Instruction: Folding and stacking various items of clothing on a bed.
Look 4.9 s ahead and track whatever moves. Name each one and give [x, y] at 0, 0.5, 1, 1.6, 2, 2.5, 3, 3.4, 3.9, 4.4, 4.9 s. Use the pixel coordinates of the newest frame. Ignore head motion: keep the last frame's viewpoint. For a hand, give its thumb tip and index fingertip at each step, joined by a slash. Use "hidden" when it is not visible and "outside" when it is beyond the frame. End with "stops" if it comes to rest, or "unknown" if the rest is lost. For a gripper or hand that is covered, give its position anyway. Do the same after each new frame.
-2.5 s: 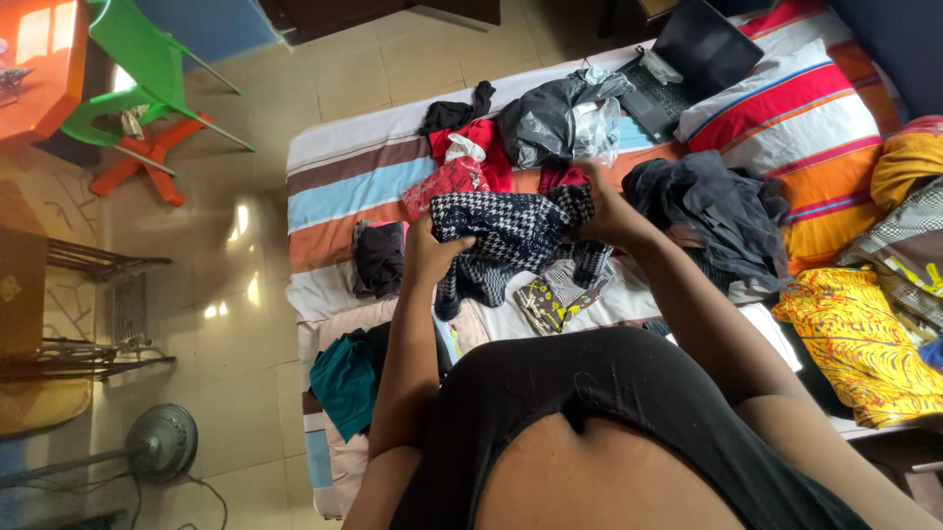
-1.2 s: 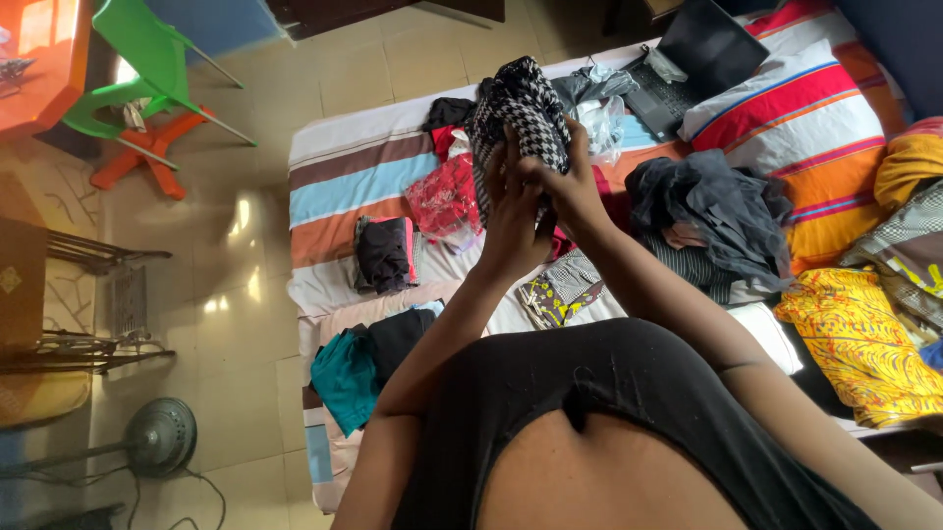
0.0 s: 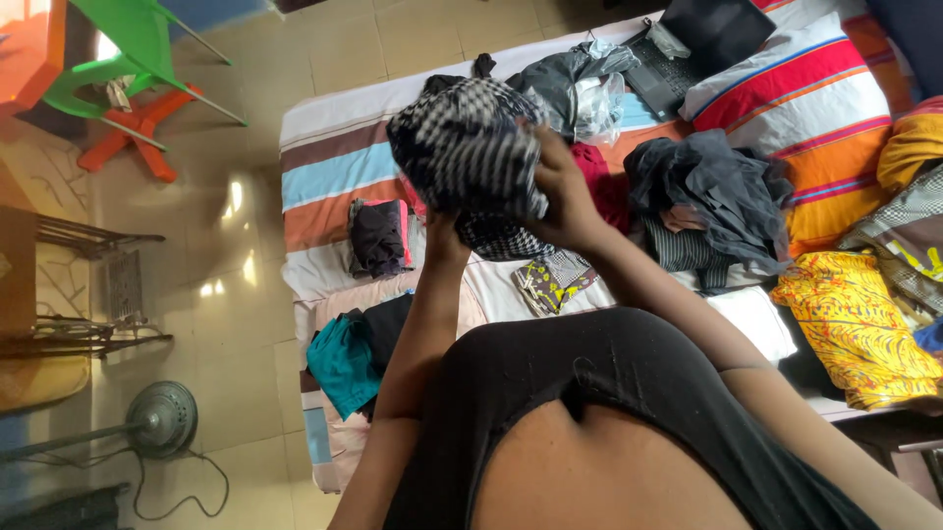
navy and white houndstooth garment: [469, 159] [475, 183] [486, 181] [502, 197] [475, 241] [379, 353] [290, 423] [298, 421] [320, 428] [312, 390] [312, 390]
left hand: [456, 195]/[455, 164] [409, 205]/[441, 161] [423, 187]/[453, 162] [441, 211]/[458, 198] [416, 312]/[434, 291] [391, 412]/[401, 402] [299, 471]/[293, 473] [323, 458]/[324, 469] [337, 466]/[337, 495] [322, 449]/[284, 488] [422, 323]/[395, 307]
right hand: [508, 214]/[507, 156] [519, 181]/[509, 129] [510, 175]/[519, 131] [506, 207]/[497, 195] [468, 243]/[465, 233] [372, 339]/[369, 333] [297, 386]/[302, 385] [325, 398]/[294, 396] [351, 427]/[329, 415] [496, 371]/[489, 361] [538, 372]/[539, 366]

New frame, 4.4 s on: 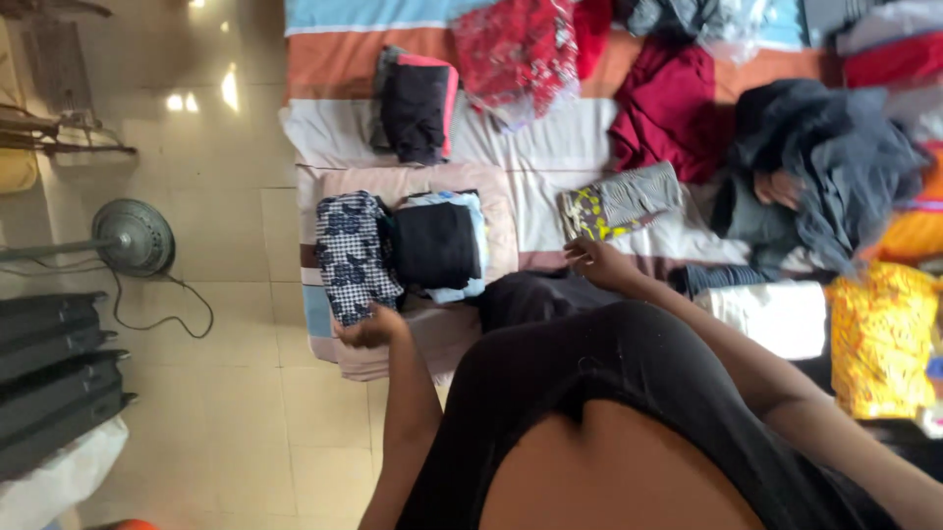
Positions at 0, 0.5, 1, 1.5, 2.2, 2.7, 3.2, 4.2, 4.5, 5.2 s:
lilac, pink and grey striped scarf: [514, 115] [514, 115] [514, 115] [514, 115] [514, 115] [514, 115] [533, 86] [691, 232] [732, 182] [674, 194]
left hand: [366, 303]/[331, 337] [498, 196]/[471, 174] [402, 115]/[400, 165] [377, 121]/[370, 150] [396, 115]/[373, 112] [493, 111]/[469, 101] [501, 90]/[483, 103] [682, 213]/[701, 190] [679, 139]/[679, 122] [657, 81]/[669, 73]
right hand: [573, 267]/[564, 252] [611, 269]/[610, 259] [620, 259]/[621, 259] [628, 297]/[623, 294] [628, 297]/[624, 294] [618, 297]/[614, 292] [661, 311]/[651, 303] [697, 234]/[721, 196] [885, 116]/[886, 135] [739, 210]/[759, 132]

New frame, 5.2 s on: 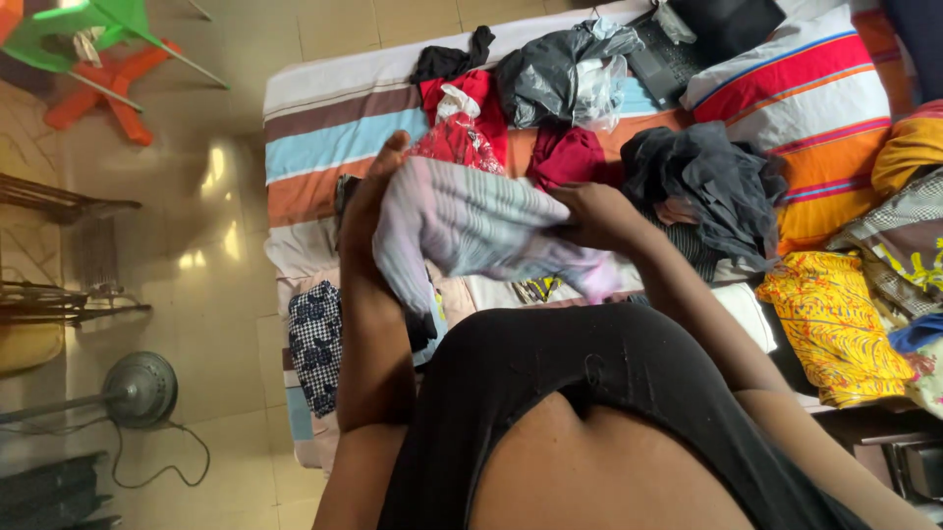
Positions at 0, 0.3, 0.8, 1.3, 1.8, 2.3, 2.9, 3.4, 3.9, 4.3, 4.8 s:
lilac, pink and grey striped scarf: [479, 228] [505, 223] [506, 221] [542, 206] [570, 222] [541, 218] [572, 151] [593, 236] [535, 261] [577, 237] [553, 228]
left hand: [428, 163]/[435, 159] [483, 190]/[481, 178] [506, 231]/[502, 230] [523, 230]/[524, 228] [530, 230]/[526, 225] [435, 204]/[431, 187] [370, 169]/[357, 164] [521, 261]/[515, 236] [471, 235]/[489, 237] [465, 245]/[480, 254] [538, 256]/[531, 228]
right hand: [554, 242]/[546, 192] [516, 251]/[509, 225] [514, 231]/[522, 223] [536, 240]/[532, 235] [527, 243]/[533, 232] [620, 198]/[616, 222] [708, 118]/[685, 144] [519, 234]/[491, 246] [569, 237]/[580, 241] [582, 209]/[575, 205] [531, 235]/[521, 217]

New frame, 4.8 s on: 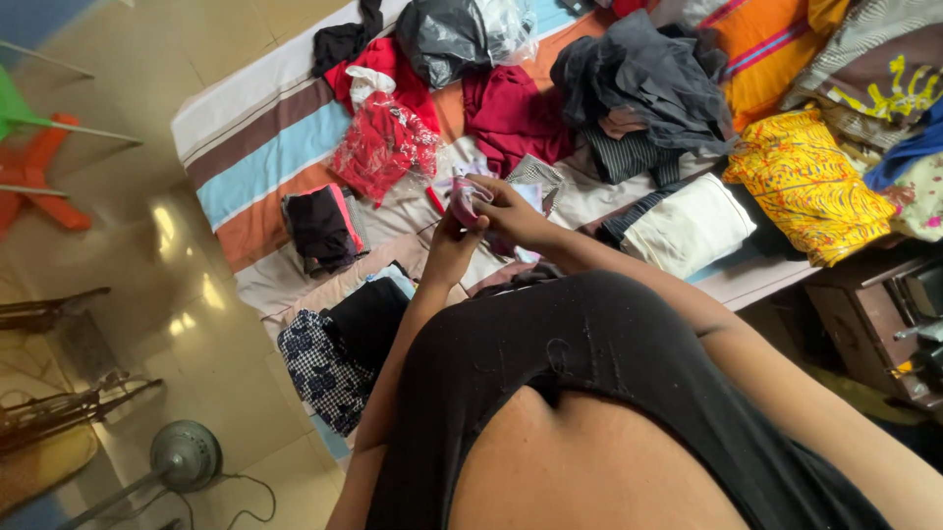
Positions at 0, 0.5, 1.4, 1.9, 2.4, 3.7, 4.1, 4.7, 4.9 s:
lilac, pink and grey striped scarf: [479, 203] [478, 208] [485, 191] [476, 170] [508, 133] [398, 291] [552, 125] [539, 177] [544, 161]
left hand: [484, 223]/[471, 193] [452, 188]/[460, 187] [460, 164]/[481, 158] [340, 142]/[350, 143] [215, 175]/[218, 169] [294, 255]/[307, 239] [440, 251]/[415, 214] [515, 209]/[512, 167] [554, 241]/[556, 183]
right hand: [471, 203]/[455, 186] [479, 272]/[466, 257] [488, 171]/[467, 187] [628, 13]/[603, 20] outside [510, 135]/[490, 136] [526, 142]/[515, 113] [525, 156]/[507, 134] [517, 157]/[497, 138]

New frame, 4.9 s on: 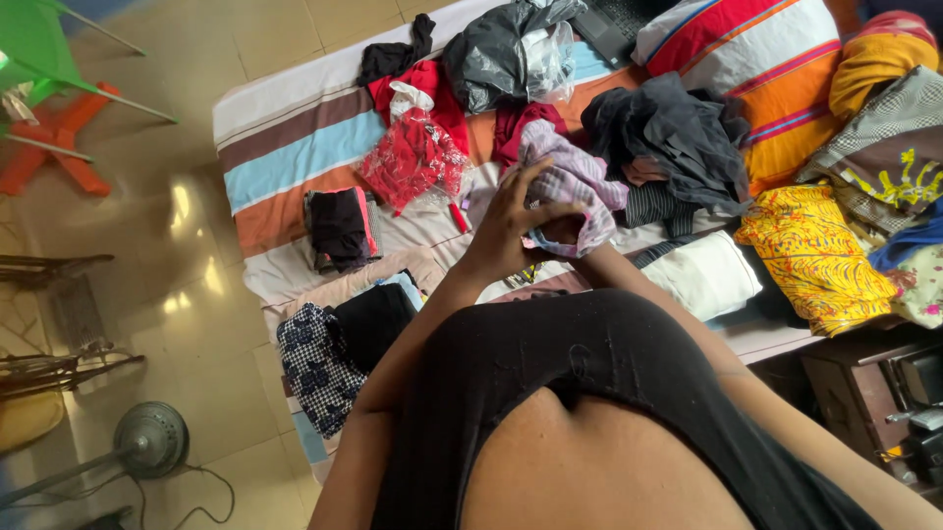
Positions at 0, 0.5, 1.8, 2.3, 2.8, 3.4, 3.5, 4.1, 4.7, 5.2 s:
lilac, pink and grey striped scarf: [569, 188] [534, 191] hidden [507, 100] [495, 107] [520, 185] [518, 185] [485, 182] [477, 167] [506, 191]
left hand: [570, 259]/[580, 203] [491, 183]/[505, 184] unknown
right hand: [543, 184]/[526, 166] [527, 211]/[553, 152] unknown

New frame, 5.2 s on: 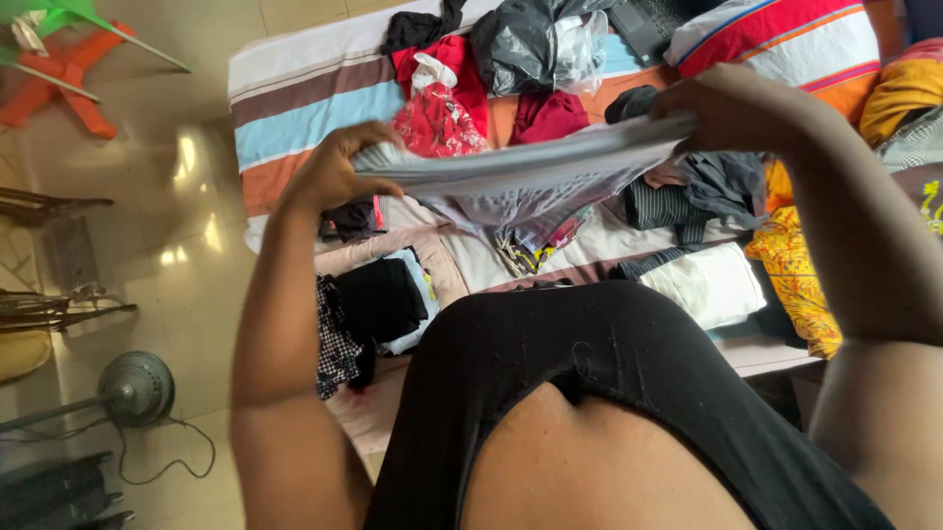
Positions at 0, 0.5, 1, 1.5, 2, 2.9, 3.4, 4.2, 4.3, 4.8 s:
lilac, pink and grey striped scarf: [523, 177] [484, 94] [453, 136] [506, 131] [515, 113] [527, 146] [509, 134] [503, 149] stops
left hand: [401, 196]/[401, 151] [193, 38]/[170, 6] [340, 34]/[382, 26] [408, 157]/[468, 94] [411, 166]/[396, 160] [486, 173]/[493, 172] [427, 130]/[463, 117] [428, 136]/[449, 142] [420, 128]/[441, 139] [463, 116]/[466, 98]
right hand: [672, 153]/[646, 115] outside [451, 22]/outside [527, 20]/[536, 19] [550, 20]/outside [538, 52]/[523, 56] [568, 60]/[531, 60] [553, 99]/[542, 100] [554, 100]/[544, 101] [540, 92]/[545, 60]

